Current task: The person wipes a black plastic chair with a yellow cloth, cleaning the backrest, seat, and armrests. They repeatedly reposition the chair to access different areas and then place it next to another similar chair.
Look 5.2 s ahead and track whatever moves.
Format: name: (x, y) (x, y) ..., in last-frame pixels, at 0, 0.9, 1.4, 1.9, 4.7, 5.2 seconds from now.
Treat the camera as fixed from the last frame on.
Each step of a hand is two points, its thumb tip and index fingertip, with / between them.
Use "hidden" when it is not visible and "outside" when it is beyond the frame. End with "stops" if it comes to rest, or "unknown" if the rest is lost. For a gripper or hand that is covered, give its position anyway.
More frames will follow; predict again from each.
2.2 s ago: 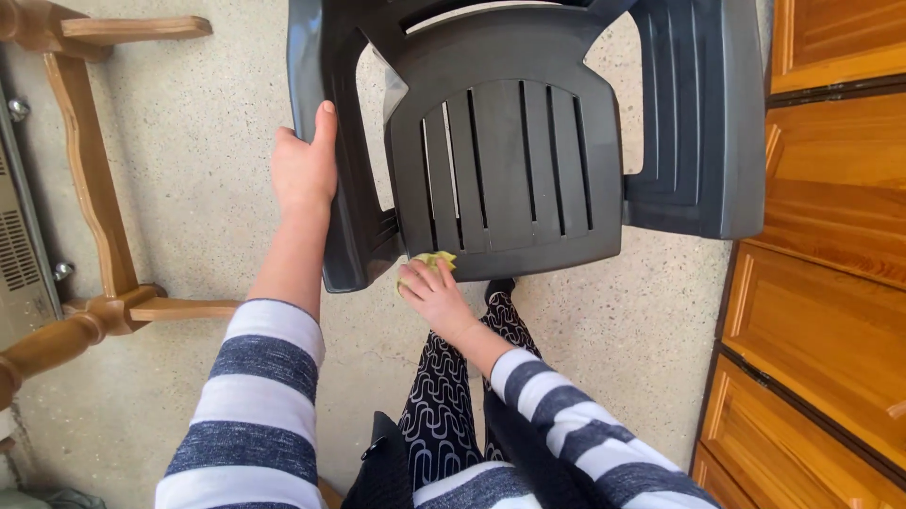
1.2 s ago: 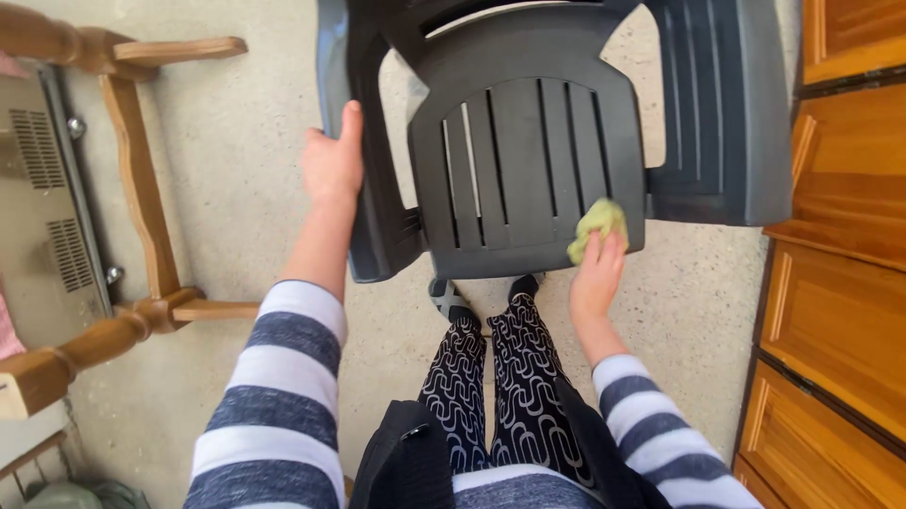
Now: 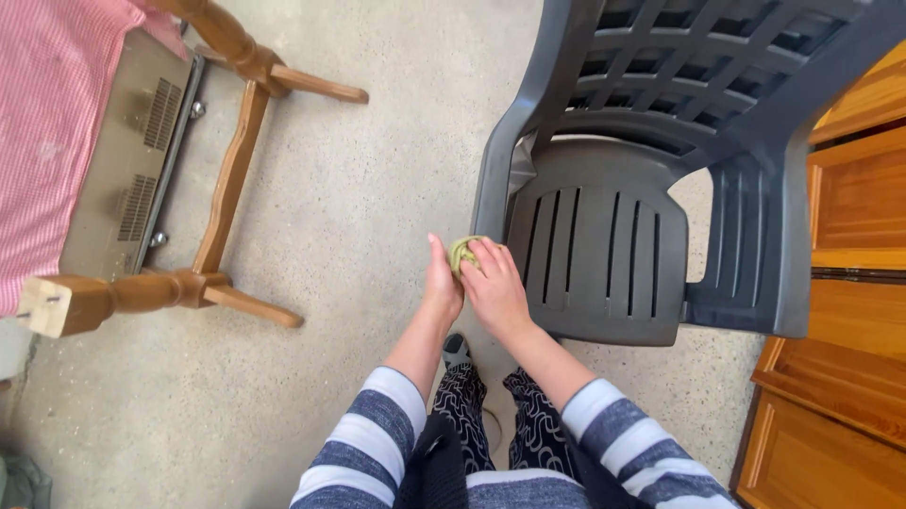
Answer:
yellow cloth: (464, 253) outside outside (773, 277) hidden hidden
black plastic chair: (616, 177) (649, 124) (650, 145) (693, 133) hidden outside
left hand: (432, 229)/(475, 235) (457, 249)/(463, 260) (449, 244)/(448, 253) (452, 236)/(447, 246) unknown
right hand: (460, 273)/(463, 260) outside outside (805, 258)/(792, 267) unknown

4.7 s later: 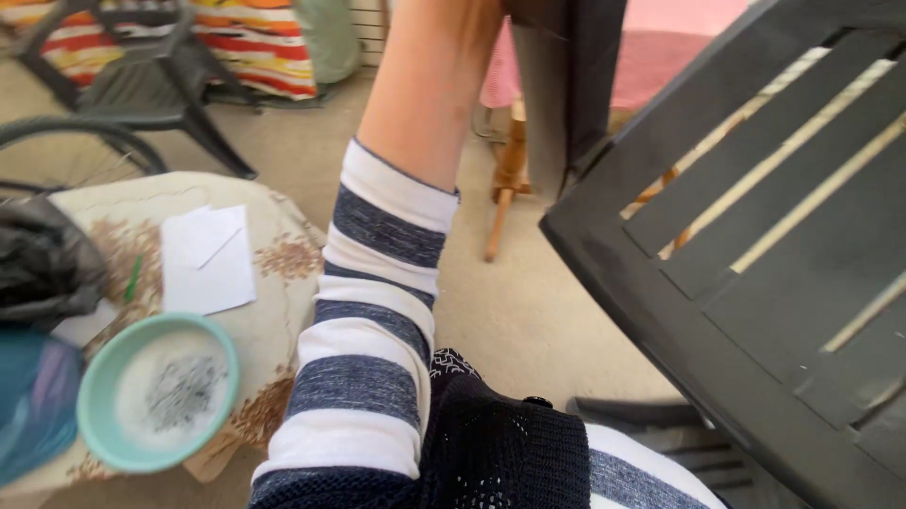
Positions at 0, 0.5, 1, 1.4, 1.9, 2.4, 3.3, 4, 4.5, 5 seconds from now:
yellow cloth: hidden hidden (544, 45) (489, 60) (420, 73) (368, 66) (354, 82) (471, 195) (518, 346) (537, 419)

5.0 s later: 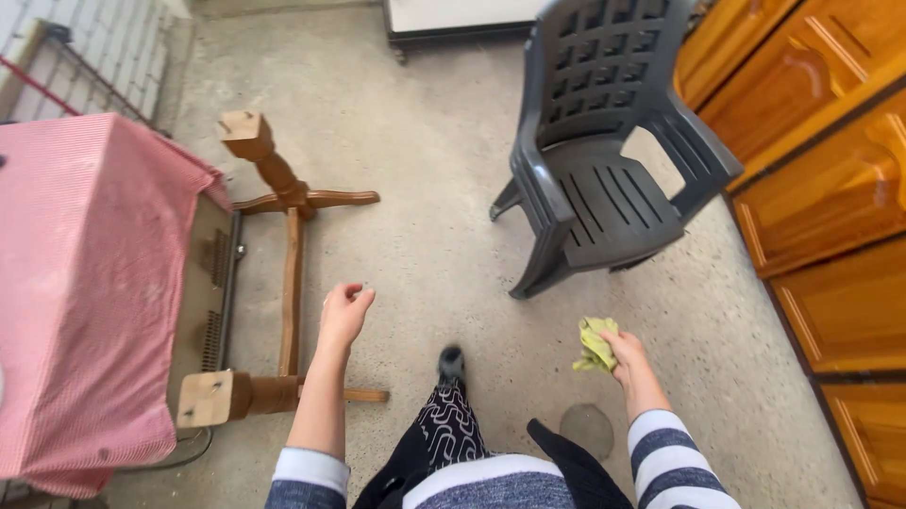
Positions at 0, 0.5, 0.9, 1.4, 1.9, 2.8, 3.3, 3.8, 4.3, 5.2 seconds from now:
yellow cloth: (596, 344) (573, 209) (550, 209) (519, 169) (523, 63) outside (663, 43) (701, 149) (659, 79) (627, 51)
black plastic chair: (595, 156) (595, 156) (595, 156) (594, 149) (588, 152) (583, 148) (585, 140) (595, 143) (583, 146) (585, 142)
left hand: (376, 293)/(361, 290) (495, 232)/(491, 234) (510, 225)/(512, 230) (512, 182)/(532, 199) (536, 186)/(531, 214) (529, 183)/(526, 213) (529, 178)/(528, 207) (528, 175)/(525, 205) (528, 180)/(523, 211) (534, 178)/(534, 206)
right hand: (594, 331)/(605, 330) (568, 205)/(586, 196) (551, 226)/(546, 207) (522, 180)/(515, 168) (535, 69)/(518, 67) outside (645, 49)/(683, 37) (686, 167)/(709, 144) (662, 85)/(674, 70) (633, 65)/(644, 38)

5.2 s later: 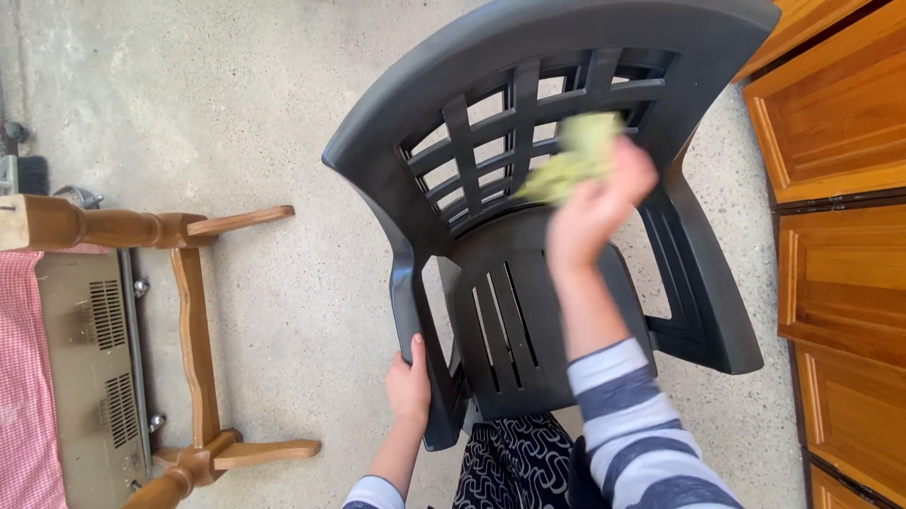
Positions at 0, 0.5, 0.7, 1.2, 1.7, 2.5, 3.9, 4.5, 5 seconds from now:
yellow cloth: (573, 160) (433, 200) (557, 177) (481, 194) (586, 169) (527, 198) (479, 314) (575, 389) (590, 243)
right hand: (584, 186)/(609, 144) (435, 231)/(438, 189) (555, 196)/(583, 166) (479, 212)/(494, 187) (580, 181)/(614, 161) (532, 195)/(553, 190) (505, 319)/(476, 307) (579, 394)/(563, 385) (597, 260)/(588, 244)

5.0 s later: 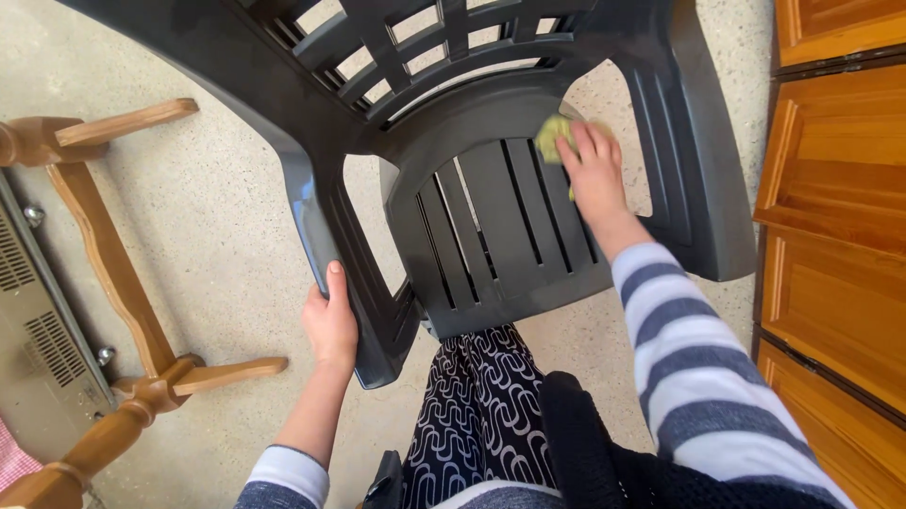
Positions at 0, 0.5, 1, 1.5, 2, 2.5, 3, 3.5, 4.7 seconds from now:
yellow cloth: (561, 139) (461, 315) (616, 269) (472, 322) (425, 307) (416, 355) (311, 252) (618, 205) (724, 233)
black plastic chair: (478, 141) (489, 153) (497, 161) (490, 167) (476, 181) (469, 173) (471, 151) (480, 135) (483, 145)
left hand: (336, 266)/(343, 299) (339, 263)/(347, 296) (336, 260)/(343, 295) (333, 261)/(344, 288) (342, 264)/(352, 288) (336, 264)/(353, 277) (304, 301)/(357, 284) (329, 283)/(348, 300) (320, 288)/(337, 297)
right hand: (569, 159)/(558, 139) (467, 331)/(459, 318) (628, 277)/(632, 257) (492, 312)/(498, 305) (431, 313)/(433, 286) (420, 352)/(418, 330) (312, 261)/(313, 241) (602, 221)/(603, 198) (746, 179)/(728, 181)

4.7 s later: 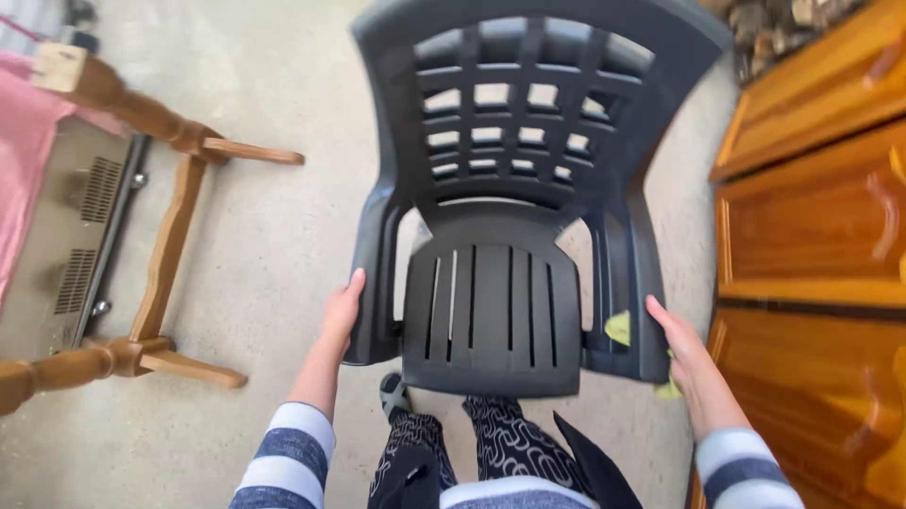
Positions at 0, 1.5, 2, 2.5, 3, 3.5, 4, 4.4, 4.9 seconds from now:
yellow cloth: (627, 334) hidden hidden outside outside outside outside outside outside
black plastic chair: (498, 226) outside outside outside outside outside outside outside outside
left hand: (365, 271)/(363, 291) outside unknown

